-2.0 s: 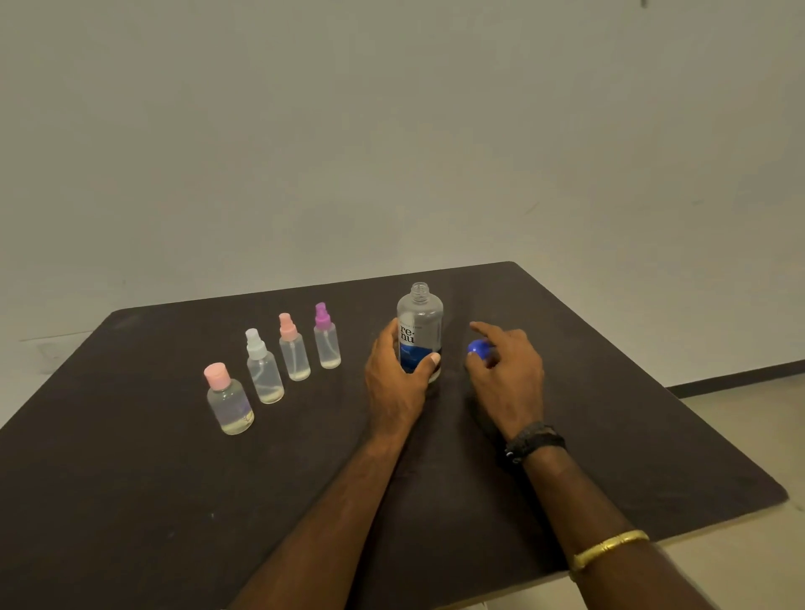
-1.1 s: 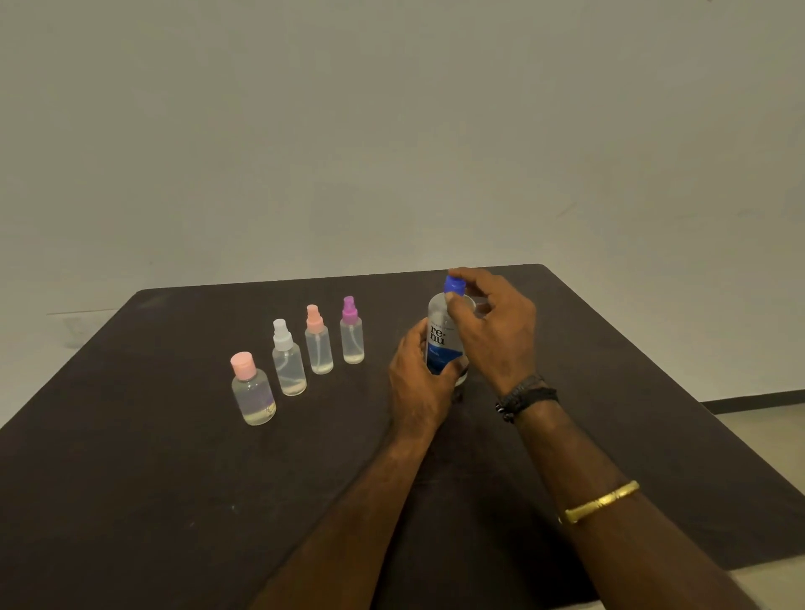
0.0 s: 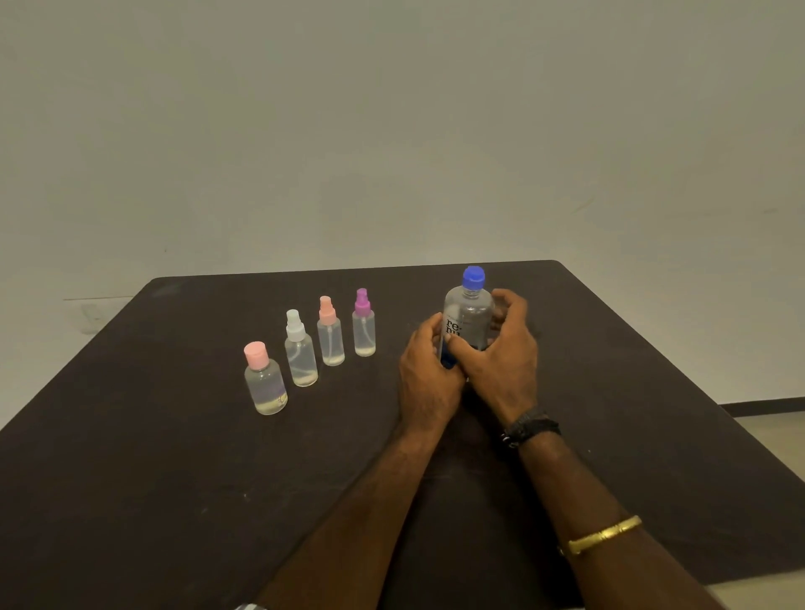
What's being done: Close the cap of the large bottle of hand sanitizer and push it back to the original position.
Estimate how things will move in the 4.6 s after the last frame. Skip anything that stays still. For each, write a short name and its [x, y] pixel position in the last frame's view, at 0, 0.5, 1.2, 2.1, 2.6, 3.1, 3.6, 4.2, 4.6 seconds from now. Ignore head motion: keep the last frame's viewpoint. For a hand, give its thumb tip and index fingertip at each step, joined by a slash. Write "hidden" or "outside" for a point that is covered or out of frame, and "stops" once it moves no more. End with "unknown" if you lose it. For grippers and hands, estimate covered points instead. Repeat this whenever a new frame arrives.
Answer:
large clear bottle with blue label: [467, 327] [497, 327] stops
blue bottle cap: [473, 277] [507, 275] stops
small bottle with pink cap: [264, 380] [264, 380] [264, 380] [264, 380] [264, 380] [266, 375] [269, 371] [275, 360] [273, 354]
left hand: [459, 351]/[442, 315] [478, 353]/[439, 315] [469, 349]/[434, 314] [417, 343]/[398, 315] [364, 351]/[342, 329] [337, 355]/[253, 331] [317, 375]/[248, 348] [308, 364]/[277, 342] [308, 359]/[284, 336]
right hand: [448, 335]/[492, 291] [478, 328]/[524, 296] [476, 328]/[533, 291] [429, 330]/[446, 313] [372, 339]/[386, 319] [344, 343]/[365, 321] [351, 330]/[387, 299] [357, 335]/[361, 313] [348, 346]/[350, 317]

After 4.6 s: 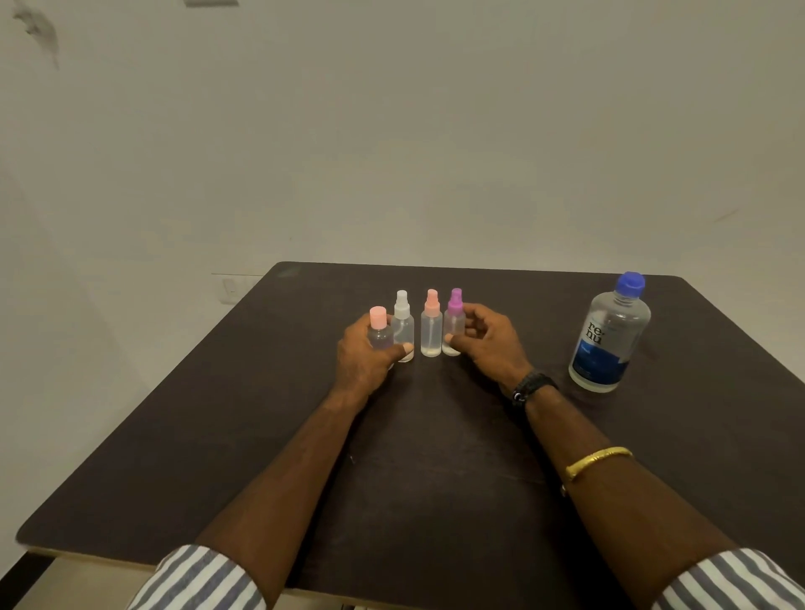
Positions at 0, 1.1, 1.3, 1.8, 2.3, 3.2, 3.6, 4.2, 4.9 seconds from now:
small bottle with pink cap: [380, 336] [383, 315] [382, 301] [381, 277] [385, 263] [383, 257] stops
small spray bottle with white top: [402, 327] [405, 306] [404, 293] [399, 268] [401, 255] stops
small spray bottle with pink top: [431, 326] [427, 308] [424, 296] [423, 270] [418, 257] stops
small spray bottle with purple top: [454, 323] [448, 311] [443, 299] [439, 272] [434, 258] [431, 254] stops
left hand: [409, 345]/[389, 321] [412, 326]/[397, 306] [411, 312]/[395, 292] [403, 285]/[389, 268] [406, 270]/[393, 256] [401, 267]/[377, 251] [401, 265]/[377, 259] [400, 266]/[377, 260] [405, 269]/[360, 248]
right hand: [447, 339]/[451, 311] [424, 322]/[428, 299] [421, 309]/[426, 289] [418, 280]/[427, 264] [414, 266]/[422, 254] [414, 265]/[438, 248] [420, 263]/[440, 255] [419, 260]/[441, 254] [418, 271]/[452, 253]

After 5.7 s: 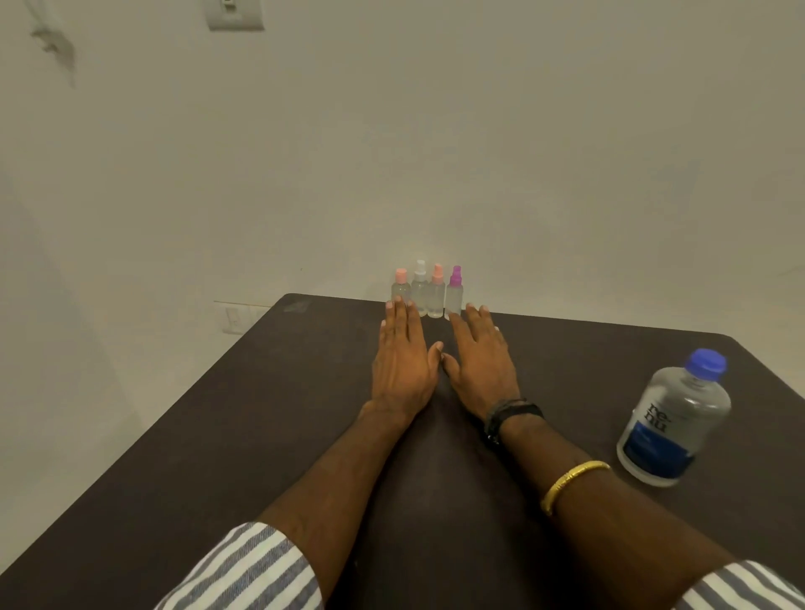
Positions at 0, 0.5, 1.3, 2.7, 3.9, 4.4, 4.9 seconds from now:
large clear bottle with blue label: [672, 424] [672, 424] [672, 424] [667, 415] [678, 329] [660, 310] [654, 306]
blue bottle cap: [706, 365] [706, 365] [706, 365] [707, 363] [705, 274] [678, 265] [670, 266]
left hand: [438, 340]/[406, 300] [464, 370]/[425, 321] [514, 424]/[471, 362] [660, 446]/[654, 418] [664, 343]/[662, 327] [653, 325]/[644, 306] [647, 331]/[629, 304]
right hand: [445, 350]/[455, 309] [470, 380]/[483, 332] [520, 435]/[534, 377] [660, 451]/[715, 422] [674, 354]/[712, 324] [653, 333]/[684, 306] [645, 332]/[668, 305]

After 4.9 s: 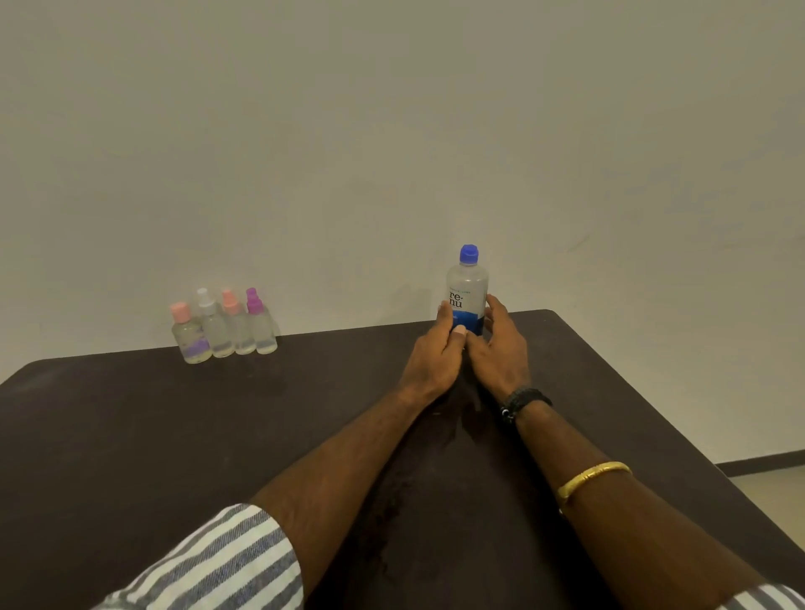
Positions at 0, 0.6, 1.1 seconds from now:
left hand: [462, 328]/[445, 300] [462, 325]/[445, 298] [443, 338]/[441, 311]
right hand: [462, 328]/[480, 295] [462, 326]/[483, 299] [448, 338]/[462, 311]

